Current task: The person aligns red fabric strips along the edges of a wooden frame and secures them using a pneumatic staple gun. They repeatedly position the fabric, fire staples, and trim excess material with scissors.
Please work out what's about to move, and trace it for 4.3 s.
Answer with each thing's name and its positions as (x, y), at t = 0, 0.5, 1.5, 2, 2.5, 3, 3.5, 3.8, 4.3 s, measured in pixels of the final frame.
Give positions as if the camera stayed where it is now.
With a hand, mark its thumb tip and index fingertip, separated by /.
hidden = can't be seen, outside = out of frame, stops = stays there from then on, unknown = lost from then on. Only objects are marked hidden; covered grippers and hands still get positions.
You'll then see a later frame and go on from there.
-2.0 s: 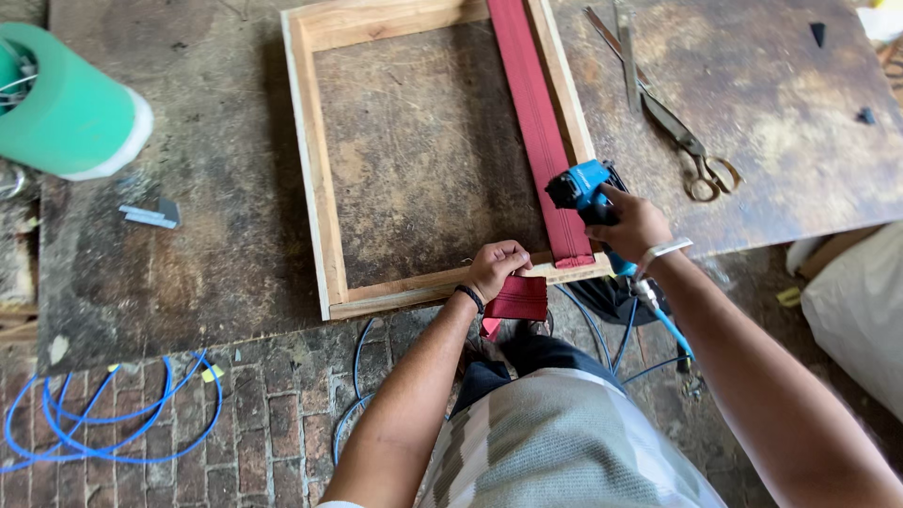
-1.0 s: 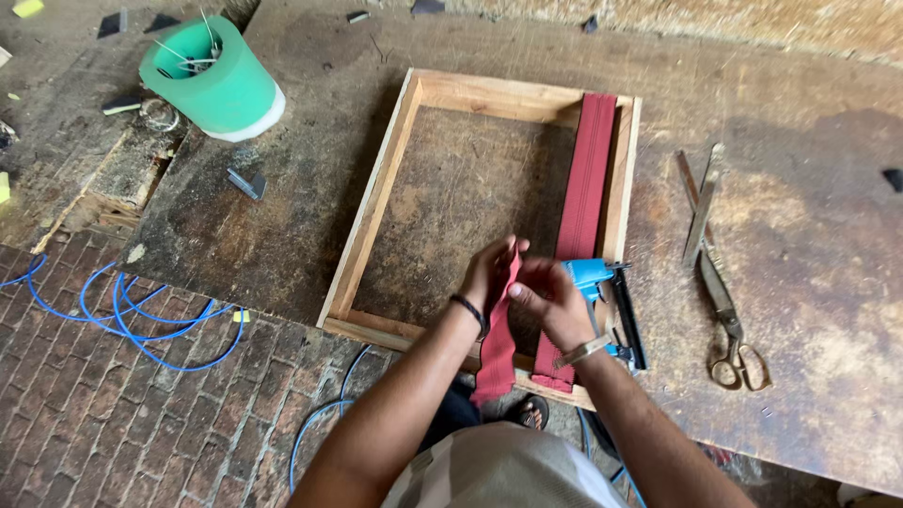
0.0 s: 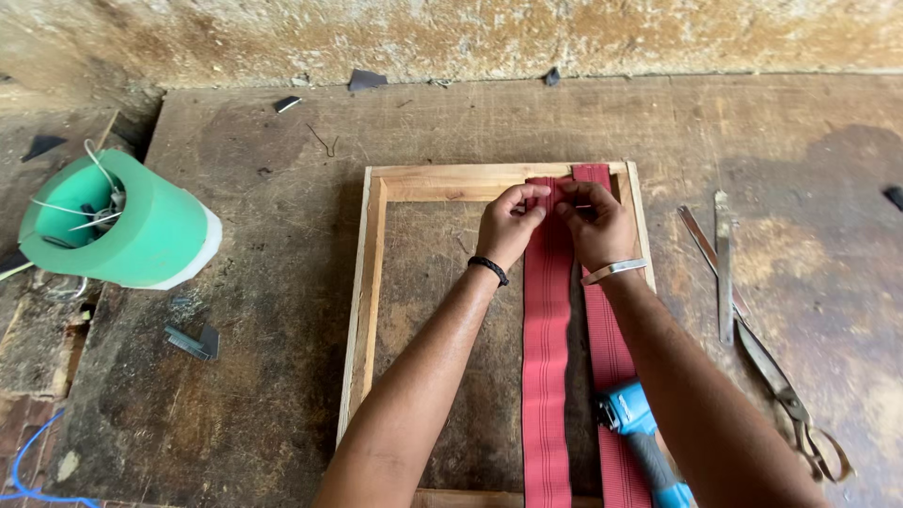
blue pneumatic staple gun: (642, 443) (642, 443) (642, 443) (642, 443) (642, 443) (641, 404) (677, 333) (629, 200) (584, 149)
long red webbing strip: (546, 346) (543, 330) (539, 359) (539, 363) (540, 365) (536, 322) (540, 295) (543, 285) (541, 277)
left hand: (543, 210)/(546, 194) (537, 210)/(536, 192) (534, 235)/(531, 230) (532, 235)/(533, 231) (531, 232)/(532, 233) (519, 182)/(515, 184) (532, 156)/(531, 156) (537, 155)/(532, 153) (534, 162)/(535, 149)
right hand: (558, 208)/(566, 184) (551, 211)/(556, 180) (547, 232)/(549, 227) (548, 238)/(551, 233) (550, 239)/(558, 216) (616, 440)/(649, 388) (654, 363)/(674, 356) (608, 220)/(616, 223) (573, 162)/(578, 169)

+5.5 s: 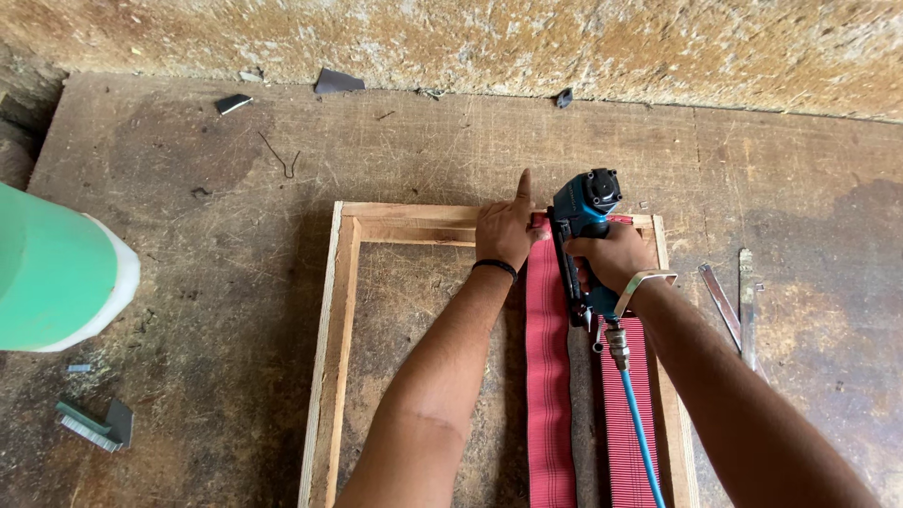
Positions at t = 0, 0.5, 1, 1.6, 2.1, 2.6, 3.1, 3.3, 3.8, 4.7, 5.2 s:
blue pneumatic staple gun: (588, 243) (585, 242) (656, 330) (655, 338) stops
long red webbing strip: (547, 364) (548, 369) (552, 396) (569, 448) (566, 434) (577, 439) (590, 482) (598, 500) (596, 505) (571, 437) (565, 426)
left hand: (547, 235)/(523, 168) (540, 233)/(513, 163) (519, 242)/(510, 215) (583, 434)/(598, 426) (574, 427)/(591, 431) (582, 456)/(598, 481) outside outside outside outside outside
right hand: (570, 247)/(578, 255) (564, 243)/(572, 250) (625, 354)/(650, 306) outside outside outside outside outside outside outside outside

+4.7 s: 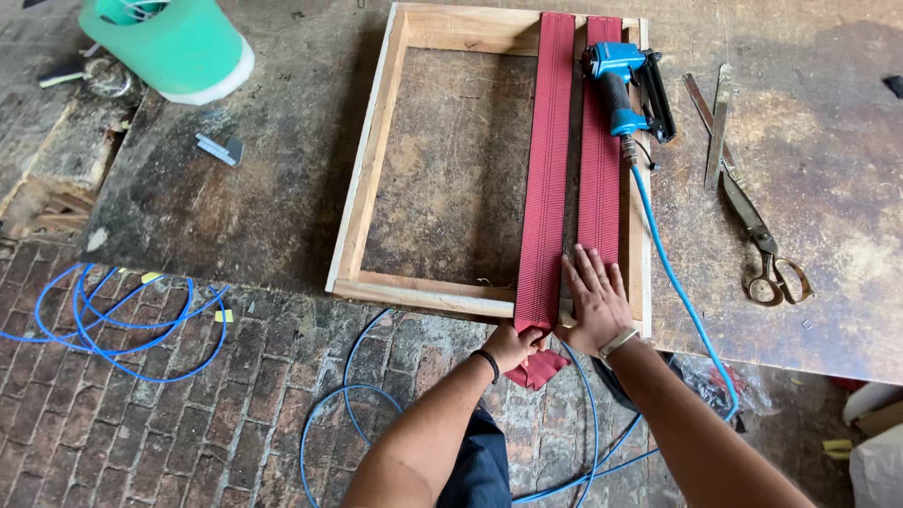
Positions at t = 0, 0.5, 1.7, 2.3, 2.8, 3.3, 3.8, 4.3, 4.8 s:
blue pneumatic staple gun: (621, 89) (621, 89) (658, 193) (617, 355) (590, 355) (571, 351) (599, 355) (615, 356) (634, 223)
long red webbing strip: (547, 176) (548, 183) (559, 176) (556, 185) (558, 189) (576, 187) (560, 182) (559, 180) (565, 170)
left hand: (543, 331)/(543, 339) (546, 352)/(546, 359) (549, 348)/(550, 357) (555, 337)/(555, 346) (562, 335)/(559, 349) (562, 344)/(560, 348) (564, 330)/(563, 346) (561, 332)/(562, 343) (552, 333)/(558, 345)
right hand: (546, 325)/(565, 248) (559, 295)/(563, 273) (642, 213)/(646, 212) (601, 371)/(609, 381) (573, 368)/(577, 368) (556, 364)/(563, 372) (578, 363)/(583, 365) (596, 365)/(609, 372) (621, 259)/(619, 213)

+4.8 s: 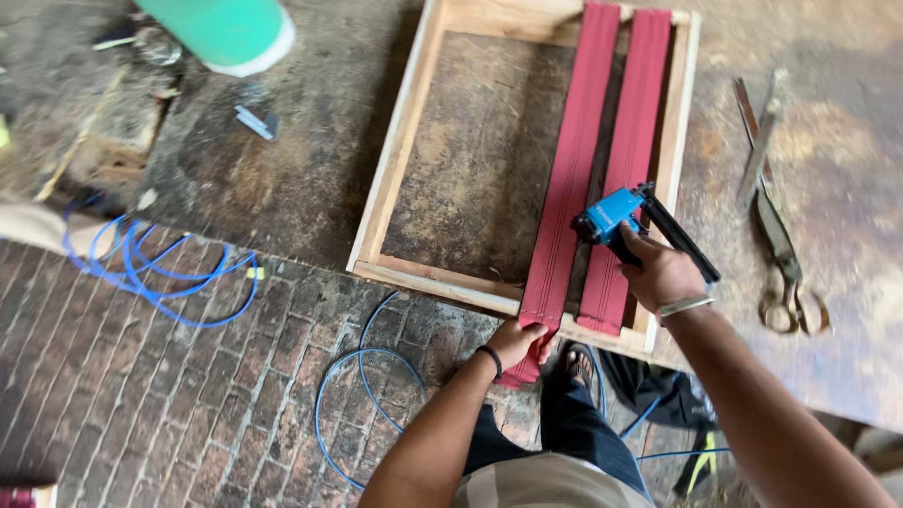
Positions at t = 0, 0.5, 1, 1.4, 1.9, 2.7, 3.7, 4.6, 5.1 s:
blue pneumatic staple gun: (632, 234) (600, 203) stops
large metal scissors: (785, 264) (769, 246) (759, 253) (766, 257) (674, 295) (581, 318) (560, 290) (647, 125) (647, 125)
long red webbing strip: (571, 167) (561, 164) (561, 163) (561, 163) (556, 160) (555, 163) (564, 147) stops
short red webbing piece: hidden hidden hidden hidden hidden hidden (512, 353) (635, 333) (753, 341)
left hand: (544, 326)/(548, 338) (517, 327)/(509, 325) (524, 329)/(509, 322) (527, 328)/(509, 319) (521, 326)/(510, 319) (522, 323)/(508, 322) (518, 330)/(508, 345) (645, 282)/(630, 248) (751, 286)/(732, 235)
right hand: (616, 266)/(621, 219) (743, 283)/(755, 256) (751, 296)/(769, 274) (746, 299)/(763, 291) (698, 338)/(692, 339) (610, 349)/(629, 345) (590, 324)/(600, 315) (665, 272)/(785, 120) (706, 298)/(862, 111)

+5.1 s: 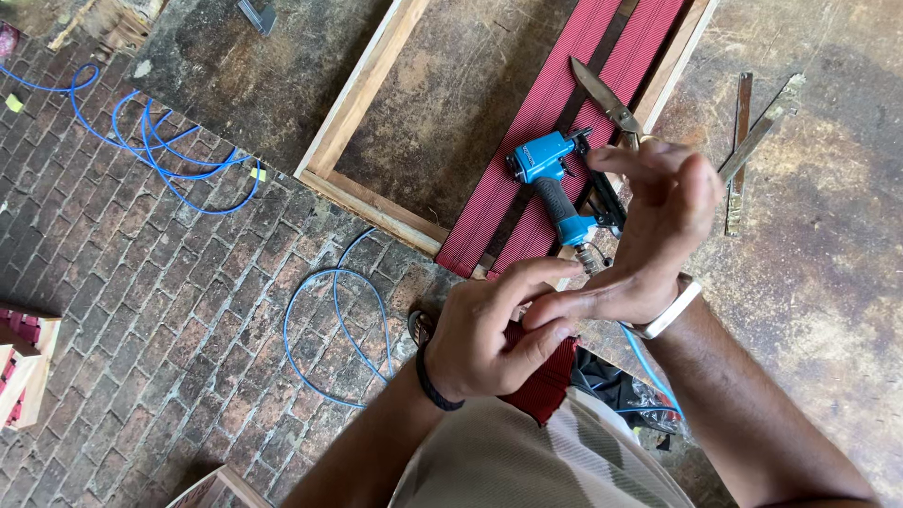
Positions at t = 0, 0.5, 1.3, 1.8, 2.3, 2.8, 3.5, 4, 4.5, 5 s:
blue pneumatic staple gun: (562, 186) (562, 186) (562, 186) (560, 187) (565, 188) (480, 338) (460, 311) (484, 331) (474, 320) (520, 295)
short red webbing piece: (543, 378) (550, 363) (524, 362) (467, 309) (377, 247) (433, 289) (396, 268) (390, 267) (392, 272) (414, 272)
left hand: (568, 322)/(569, 264) (563, 308)/(578, 286) (556, 293)/(568, 282) (454, 279)/(442, 282) (455, 268)/(449, 263) (466, 274)/(460, 264) (423, 244)/(424, 239) (423, 247)/(413, 255) (423, 253)/(422, 255) (430, 244)/(435, 247)
right hand: (539, 322)/(699, 156) (529, 311)/(693, 143) (529, 289)/(607, 127) (556, 216)/(579, 173) (542, 225)/(593, 181) (454, 339)/(462, 345) (436, 311)/(444, 320) (461, 328)/(469, 335) (452, 318)/(459, 320) (494, 306)/(537, 282)

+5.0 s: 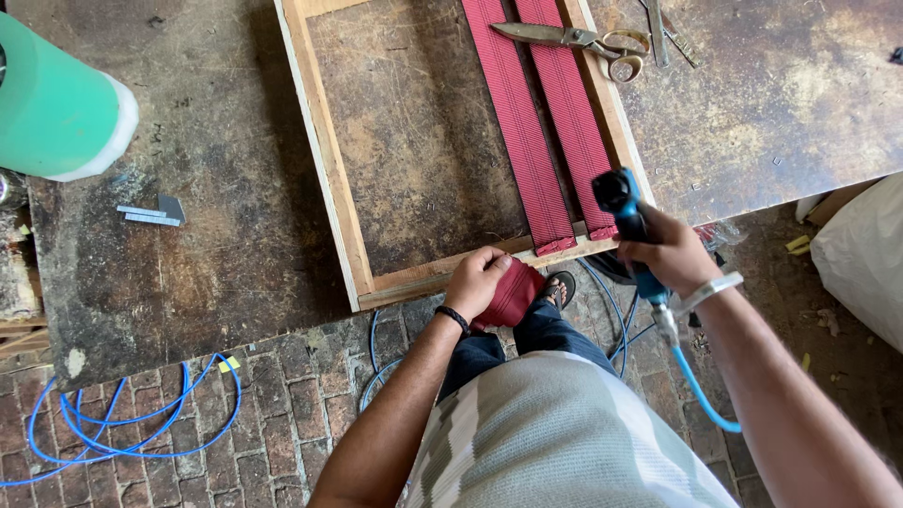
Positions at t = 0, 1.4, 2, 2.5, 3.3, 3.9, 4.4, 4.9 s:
blue pneumatic staple gun: (631, 229) (604, 166) (596, 165) (611, 148) stops
short red webbing piece: (512, 294) (457, 87) (451, 91) (452, 66) (448, 52) (463, 74) (461, 106) (456, 85)
left hand: (510, 258)/(508, 260) outside outside outside outside outside outside outside
right hand: (623, 253)/(628, 211) (596, 204)/(601, 172) (586, 190)/(596, 171) (497, 186)/(476, 160) (484, 156)/(482, 144) (485, 140)/(501, 129) (497, 239)/(496, 263) (487, 177)/(495, 204)

